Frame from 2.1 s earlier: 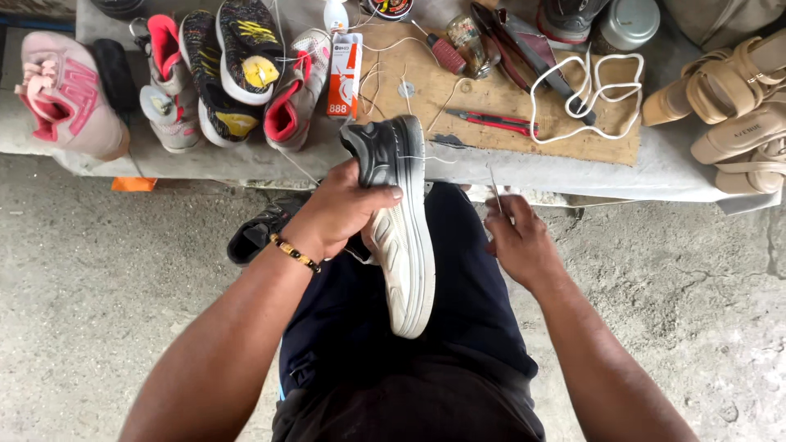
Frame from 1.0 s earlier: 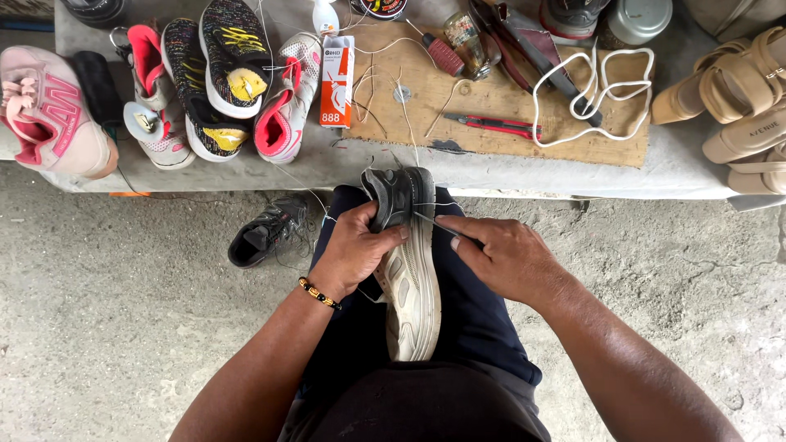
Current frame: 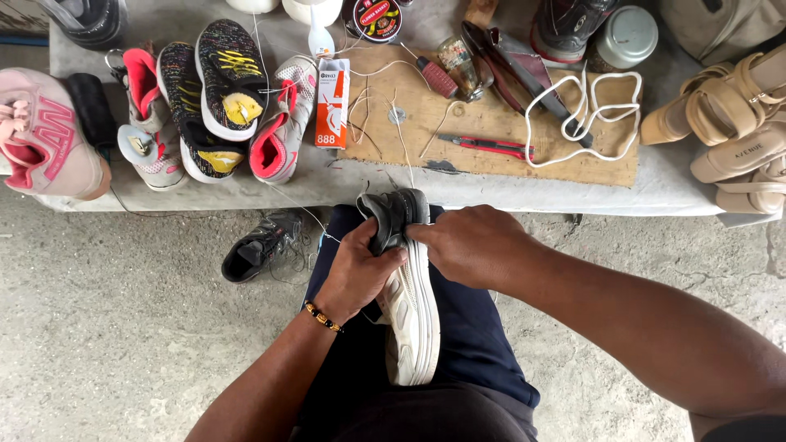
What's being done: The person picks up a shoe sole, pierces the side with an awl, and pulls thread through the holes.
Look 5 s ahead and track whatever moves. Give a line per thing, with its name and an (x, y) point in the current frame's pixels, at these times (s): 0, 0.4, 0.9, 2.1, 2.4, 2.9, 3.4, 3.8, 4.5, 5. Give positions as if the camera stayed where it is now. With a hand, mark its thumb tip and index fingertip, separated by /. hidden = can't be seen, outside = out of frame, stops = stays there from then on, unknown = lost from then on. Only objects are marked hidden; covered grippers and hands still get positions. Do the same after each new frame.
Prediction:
stitching awl with dark handle: (426, 231) (430, 229) (424, 230) (468, 255) (431, 224) (438, 234) (534, 253) (714, 238) (471, 228) (441, 238)
thin white thread: (410, 172) (418, 222) (359, 222) (429, 226) (418, 223) (427, 229) (432, 222) (430, 225) (431, 231) (421, 231)
left hand: (404, 250)/(402, 232) (356, 219)/(356, 214) (343, 218)/(349, 212) (355, 225)/(356, 214) (309, 214)/(306, 204) (364, 237)/(365, 223) (349, 224)/(353, 220) (342, 220)/(341, 223) (359, 237)/(362, 224) (365, 231)/(357, 223)
right hand: (432, 242)/(409, 235) (441, 231)/(431, 222) (440, 235)/(430, 224) (456, 221)/(441, 240) (449, 227)/(437, 222) (455, 236)/(446, 231) (540, 222)/(508, 210) outside/(770, 193) (454, 222)/(452, 248) (411, 248)/(445, 236)

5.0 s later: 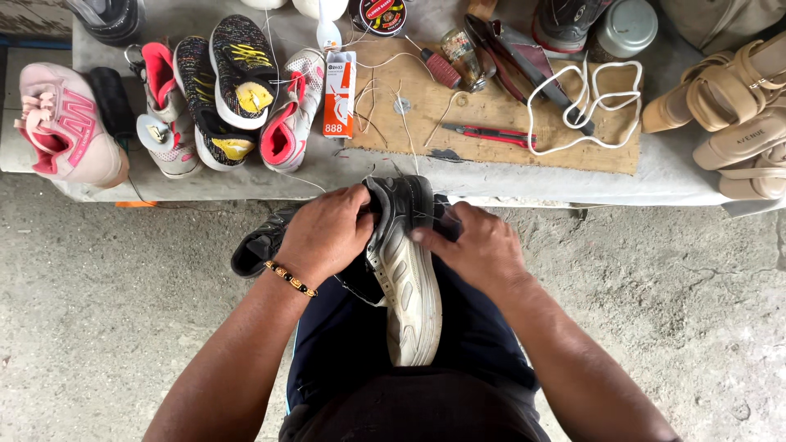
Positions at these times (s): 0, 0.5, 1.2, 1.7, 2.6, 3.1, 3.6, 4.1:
stitching awl with dark handle: (445, 222) (441, 218) (491, 225) (494, 237) (441, 240) (428, 228) hidden hidden
left hand: (371, 217)/(362, 209) (354, 198)/(330, 196) (324, 174)/(296, 167) (430, 240)/(412, 221) (412, 242)/(403, 227) (408, 238)/(403, 224) (406, 242)/(401, 223) (407, 229)/(393, 215)
right hand: (415, 231)/(449, 222) (406, 234)/(445, 238) (477, 191)/(465, 203) (498, 234)/(479, 217) (454, 247)/(433, 227) (458, 234)/(432, 223) (446, 228)/(422, 225) (444, 223)/(423, 218)

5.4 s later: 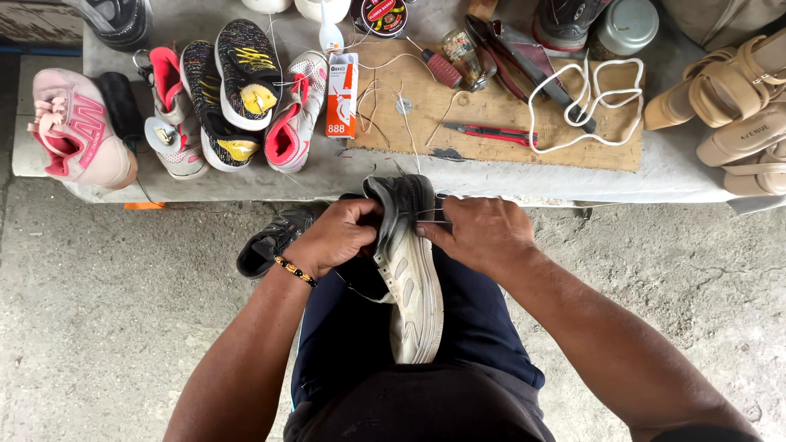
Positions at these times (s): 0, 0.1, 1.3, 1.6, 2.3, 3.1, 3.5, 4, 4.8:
stitching awl with dark handle: (438, 210) (449, 211) (440, 221) (441, 224) (709, 226) (459, 204) (465, 212) (435, 220) (507, 227)
left hand: (371, 236)/(394, 219) (371, 235)/(392, 219) (356, 215)/(356, 197) (371, 224)/(374, 211) (362, 221)/(359, 224) (372, 220)/(369, 213) (374, 228)/(379, 218) (364, 202)/(341, 199) (401, 196)/(374, 201)
right hand: (419, 223)/(457, 223) (421, 225)/(467, 222) (448, 218)/(433, 211) (458, 224)/(448, 219) outside/(746, 131) (447, 215)/(444, 223) (447, 216)/(446, 210) (404, 237)/(440, 238) (495, 231)/(485, 217)

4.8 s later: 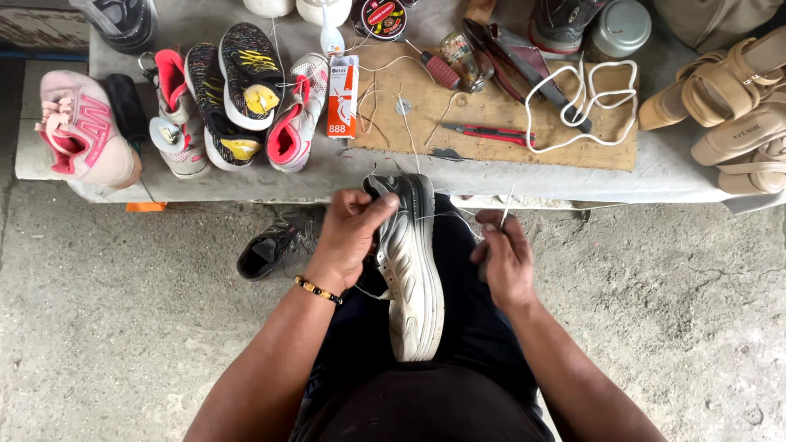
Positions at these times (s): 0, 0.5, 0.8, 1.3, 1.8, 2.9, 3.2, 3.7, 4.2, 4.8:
stitching awl with dark handle: (501, 226) (449, 247) (447, 241) (447, 244) (426, 231) hidden hidden hidden (427, 220) (471, 245)
thin white thread: (442, 215) (442, 215) (442, 215) (442, 215) (442, 215) (415, 153) (415, 154) (413, 158) (424, 219) (437, 216)
left hand: (396, 195)/(370, 200) (412, 250)/(402, 231) (407, 248)/(398, 231) (401, 243)/(394, 233) (402, 243)/(397, 235) (363, 196)/(373, 194) (377, 225)/(386, 225) (366, 220)/(377, 212) (382, 234)/(390, 225) (376, 225)/(381, 229)
right hand: (490, 229)/(480, 216) (452, 253)/(435, 227) (450, 245)/(430, 219) (450, 245)/(428, 224) (454, 239)/(431, 229) (445, 226)/(421, 215) (446, 227)/(422, 217) (423, 232)/(429, 225) (419, 227)/(442, 224) (464, 212)/(454, 240)

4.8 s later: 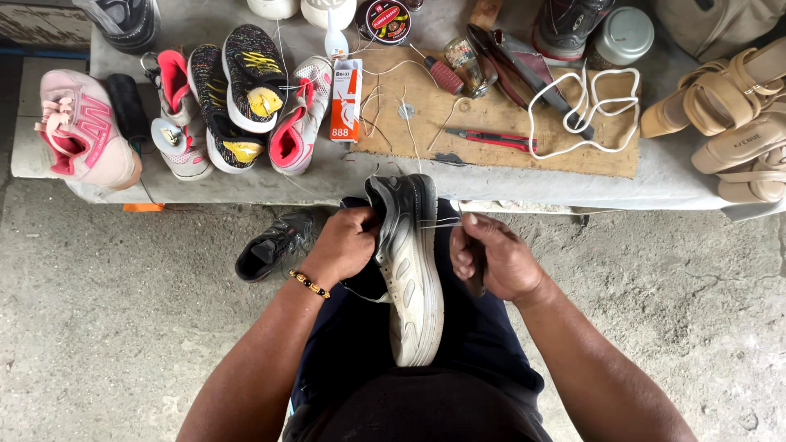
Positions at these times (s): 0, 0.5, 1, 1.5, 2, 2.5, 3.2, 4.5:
stitching awl with dark handle: (474, 252) (438, 222) (444, 233) (624, 257) (451, 223) (472, 225) (435, 232) (448, 253)
thin white thread: (440, 222) (424, 222) (433, 226) (442, 216) (367, 228) (436, 227) (423, 235) (445, 227)
left hand: (378, 229)/(383, 233) (333, 210)/(325, 213) (368, 225)/(370, 213) (357, 222)/(355, 226) (341, 207)/(328, 228) (364, 224)/(377, 213) (355, 198)/(327, 207) (418, 255)/(404, 240)
right hand: (467, 218)/(457, 247) (454, 224)/(445, 220) (458, 233)/(448, 228) (680, 217)/(640, 181) (437, 236)/(436, 214) (454, 227)/(451, 225) (407, 250)/(440, 252) (452, 260)/(432, 238)

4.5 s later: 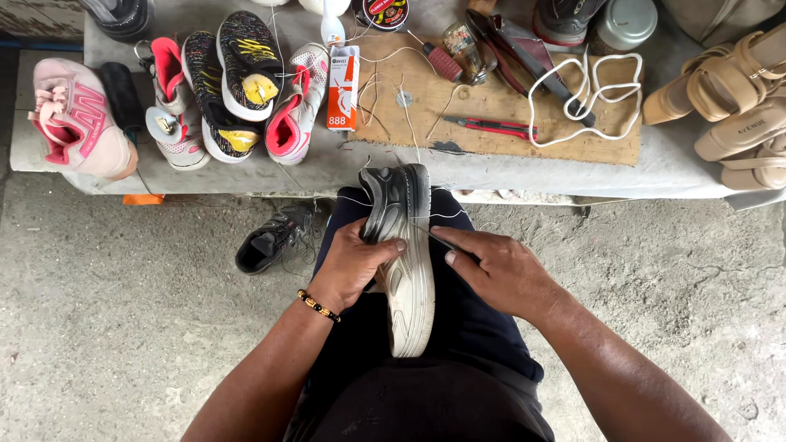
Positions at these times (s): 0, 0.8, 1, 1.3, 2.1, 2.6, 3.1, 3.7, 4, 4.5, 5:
stitching awl with dark handle: (446, 242) (423, 229) (416, 227) hidden hidden (424, 226) (429, 227) (435, 228) stops
thin white thread: (440, 216) (440, 216) (440, 216) (440, 216) (417, 155) (419, 223) (415, 153) (429, 217) (434, 215) (423, 217) (425, 220)
left hand: (416, 245)/(403, 229) (408, 244)/(400, 229) (408, 247)/(402, 233) (408, 249)/(403, 233) (354, 197)/(365, 189) (351, 234)/(350, 235) (352, 220)/(365, 212) (378, 236)/(386, 231) (382, 227)/(394, 216) (314, 209)/(316, 204) (358, 220)/(361, 206)
right hand: (450, 249)/(431, 226) (458, 236)/(430, 228) (453, 234)/(424, 227) (441, 235)/(414, 229) (440, 231)/(416, 220) (439, 233)/(425, 222) (426, 228)/(428, 225) (419, 229)/(451, 231) (423, 237)/(436, 244) (449, 238)/(436, 231) (451, 226)/(437, 217)

